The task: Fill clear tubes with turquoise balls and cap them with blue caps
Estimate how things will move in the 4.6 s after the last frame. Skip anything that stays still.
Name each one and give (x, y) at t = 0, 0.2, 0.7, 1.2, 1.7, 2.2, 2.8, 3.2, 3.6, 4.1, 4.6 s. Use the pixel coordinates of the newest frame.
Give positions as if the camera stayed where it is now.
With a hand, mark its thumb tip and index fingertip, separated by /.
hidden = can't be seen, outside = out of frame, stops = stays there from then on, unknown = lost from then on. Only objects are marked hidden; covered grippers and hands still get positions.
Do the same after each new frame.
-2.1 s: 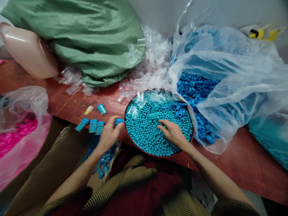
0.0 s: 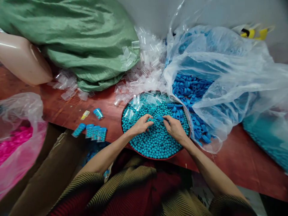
clear tube of turquoise balls with blue cap: (150, 121) (153, 119) (152, 119) (153, 123) (151, 125) (152, 125) (152, 127) (146, 126) (102, 133) stops
left hand: (153, 123)/(153, 120) (155, 122)/(156, 117) (155, 123)/(154, 114) (157, 125)/(157, 118) (157, 125)/(155, 121) (157, 128)/(156, 121) (157, 127)/(156, 125) (149, 127)/(150, 125) (105, 134)/(105, 129) (147, 118)/(145, 112) (152, 115)/(153, 114)
right hand: (162, 121)/(159, 119) (158, 119)/(156, 120) (160, 123)/(154, 121) (161, 126)/(156, 123) (159, 128)/(156, 124) (159, 123)/(159, 116) (147, 138)/(151, 122) (142, 140)/(144, 122) (170, 108)/(170, 107) (161, 114)/(163, 115) (161, 113)/(160, 110)

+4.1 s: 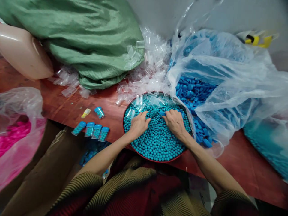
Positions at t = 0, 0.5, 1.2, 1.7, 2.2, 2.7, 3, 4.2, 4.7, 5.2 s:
clear tube of turquoise balls with blue cap: hidden (153, 115) (156, 118) (157, 119) (157, 121) (156, 124) (156, 125) (157, 125) (118, 113) (105, 99)
left hand: (149, 119)/(148, 113) (155, 116)/(155, 115) (158, 122)/(158, 115) (159, 124)/(159, 112) (159, 127)/(159, 114) (159, 127)/(160, 120) (159, 127)/(158, 121) (161, 125)/(161, 121) (121, 114)/(120, 108) (129, 113)/(131, 109)
right hand: (164, 116)/(166, 117) (164, 114)/(163, 112) (161, 117)/(159, 119) (163, 120)/(162, 121) (163, 121)/(162, 123) (162, 127)/(161, 128) (165, 122)/(163, 113) (151, 134)/(157, 118) (143, 131)/(141, 122) (137, 124)/(134, 120)

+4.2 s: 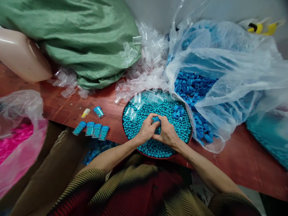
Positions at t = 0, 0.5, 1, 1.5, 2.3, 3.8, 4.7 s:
clear tube of turquoise balls with blue cap: (156, 122) (116, 112) (103, 98) stops
clear plastic tube: hidden (132, 115) (134, 115) (155, 119) (154, 118) hidden hidden
left hand: (160, 122)/(160, 118) (119, 113)/(118, 107) (127, 112)/(129, 107) (142, 122)/(151, 116) (152, 124)/(154, 121) (152, 128)/(154, 119) (154, 130)/(155, 120)
right hand: (150, 132)/(155, 115) (143, 128)/(140, 120) (136, 122)/(133, 118) (161, 121)/(160, 112) (156, 117)/(153, 116) (145, 106)/(144, 100) (158, 116)/(155, 114)

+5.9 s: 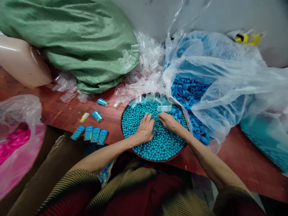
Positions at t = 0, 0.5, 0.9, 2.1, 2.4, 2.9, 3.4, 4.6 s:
left hand: (152, 133)/(155, 123) (153, 133)/(157, 118) (136, 125)/(139, 115) (154, 123)/(156, 117) (154, 126)/(149, 109) (155, 126)/(154, 122) (152, 123)/(151, 122) (155, 127)/(154, 123)
right hand: (159, 119)/(157, 120) (163, 114)/(159, 112) (160, 113)/(158, 107) (147, 113)/(148, 107) (164, 110)/(161, 109) (168, 118)/(166, 120) (167, 118)/(166, 117) (160, 124)/(158, 118)

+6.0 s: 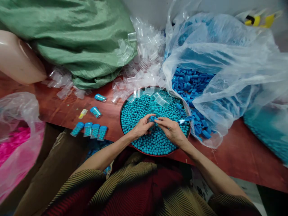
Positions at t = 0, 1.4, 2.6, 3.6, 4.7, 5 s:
clear tube of turquoise balls with blue cap: (152, 120) (153, 123) (136, 120) (109, 126) stops
left hand: (157, 123)/(156, 116) (155, 125)/(155, 118) (137, 122)/(138, 116) (153, 117)/(154, 113) (156, 120)/(155, 109) (156, 121)/(158, 114)
right hand: (158, 123)/(152, 120) (158, 121)/(155, 114) (159, 129)/(158, 118) (159, 115)/(156, 110) (160, 116)/(155, 115) (159, 121)/(154, 121)

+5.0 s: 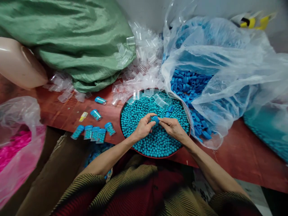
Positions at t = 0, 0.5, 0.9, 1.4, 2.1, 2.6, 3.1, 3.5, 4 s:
clear tube of turquoise balls with blue cap: (154, 121) (154, 120) (155, 123) (156, 123) (130, 122) (114, 120) stops
clear tube of turquoise balls: hidden hidden hidden hidden hidden (151, 111) (153, 113) (154, 115) (154, 117)
blue cap: hidden hidden hidden hidden hidden (170, 109) (165, 116) (165, 118) (159, 119)
left hand: (156, 122)/(158, 116) (156, 123)/(156, 115) (158, 123)/(157, 116) (159, 124)/(158, 118) (133, 123)/(133, 117) (148, 116)/(147, 110) (154, 117)/(154, 112) (154, 117)/(155, 115) (155, 117)/(156, 117)
right hand: (159, 122)/(154, 122) (158, 122)/(155, 113) (149, 131)/(153, 115) (150, 132)/(154, 116) (158, 122)/(160, 114) (167, 111)/(172, 108) (163, 119)/(165, 118) (166, 120)/(165, 118) (162, 120)/(157, 117)

